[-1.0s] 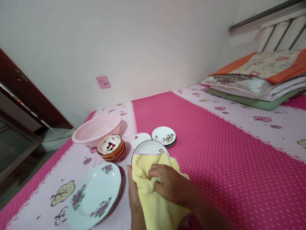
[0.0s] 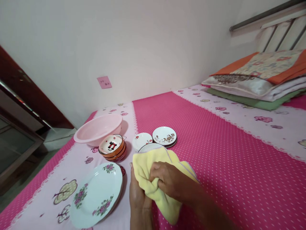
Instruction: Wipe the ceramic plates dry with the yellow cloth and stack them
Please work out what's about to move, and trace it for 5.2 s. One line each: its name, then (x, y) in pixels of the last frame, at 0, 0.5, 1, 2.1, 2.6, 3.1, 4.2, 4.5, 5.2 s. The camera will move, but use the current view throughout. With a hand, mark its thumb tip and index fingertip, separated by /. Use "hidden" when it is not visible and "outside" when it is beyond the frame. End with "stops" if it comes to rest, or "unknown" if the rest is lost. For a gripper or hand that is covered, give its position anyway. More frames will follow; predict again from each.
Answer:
yellow cloth: (162, 179) (167, 163) (176, 173) (180, 184) (168, 178) (159, 180) (159, 180) (162, 180) (167, 180)
white plate with brown flowers: (152, 151) (154, 169) (163, 163) (161, 162) (150, 170) (143, 159) (140, 161) (143, 163) (145, 173)
left hand: (137, 162)/(147, 155) (137, 161)/(146, 154) (152, 159)/(162, 157) (157, 164)/(164, 163) (138, 160)/(144, 153) (129, 162)/(134, 154) (127, 164)/(130, 158) (131, 161)/(131, 157) (135, 160)/(136, 158)
right hand: (162, 182)/(152, 187) (169, 150)/(163, 146) (166, 155)/(160, 143) (165, 167)/(163, 164) (161, 159)/(157, 149) (155, 159)/(152, 155) (153, 161)/(148, 155) unknown

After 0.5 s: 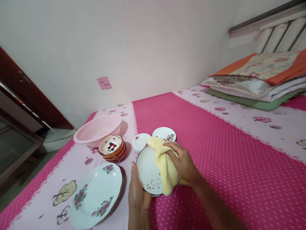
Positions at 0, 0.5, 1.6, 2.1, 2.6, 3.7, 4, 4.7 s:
yellow cloth: (166, 164) (175, 174) (179, 185) (168, 178) (158, 181) (158, 181) (161, 180) (167, 180)
white plate with brown flowers: (153, 170) (162, 164) (160, 163) (150, 171) (142, 160) (139, 162) (142, 164) (145, 173)
left hand: (136, 162)/(145, 155) (151, 160)/(161, 157) (156, 164)/(164, 164) (138, 160)/(144, 154) (129, 163)/(133, 154) (127, 165)/(129, 158) (131, 162)/(131, 158) (134, 161)/(135, 158)
right hand: (168, 150)/(163, 146) (165, 156)/(160, 144) (164, 167)/(162, 164) (160, 159)/(157, 150) (154, 160)/(151, 155) (153, 162)/(148, 156) unknown

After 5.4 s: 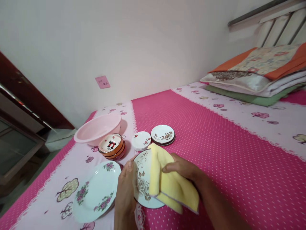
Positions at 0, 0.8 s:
yellow cloth: (170, 180) (151, 178)
white plate with brown flowers: (147, 178) (134, 159)
right hand: (163, 172)/(153, 164) (149, 167)/(144, 158)

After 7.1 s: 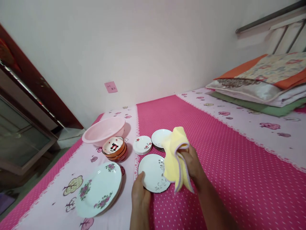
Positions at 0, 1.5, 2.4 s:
yellow cloth: (176, 158) (163, 195) (161, 196)
left hand: (146, 171)/(145, 168) (139, 168)/(150, 166) (139, 168)/(150, 167)
right hand: (176, 145)/(172, 142) (163, 184)/(156, 183) (160, 185)/(153, 187)

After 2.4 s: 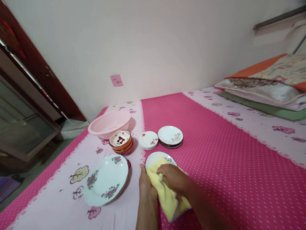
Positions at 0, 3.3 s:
yellow cloth: (167, 190) (169, 171)
white dark-rimmed floral plate: (160, 164) (164, 171)
left hand: (145, 162)/(156, 162) (165, 171)/(165, 166)
right hand: (166, 180)/(160, 181) (161, 171)/(161, 160)

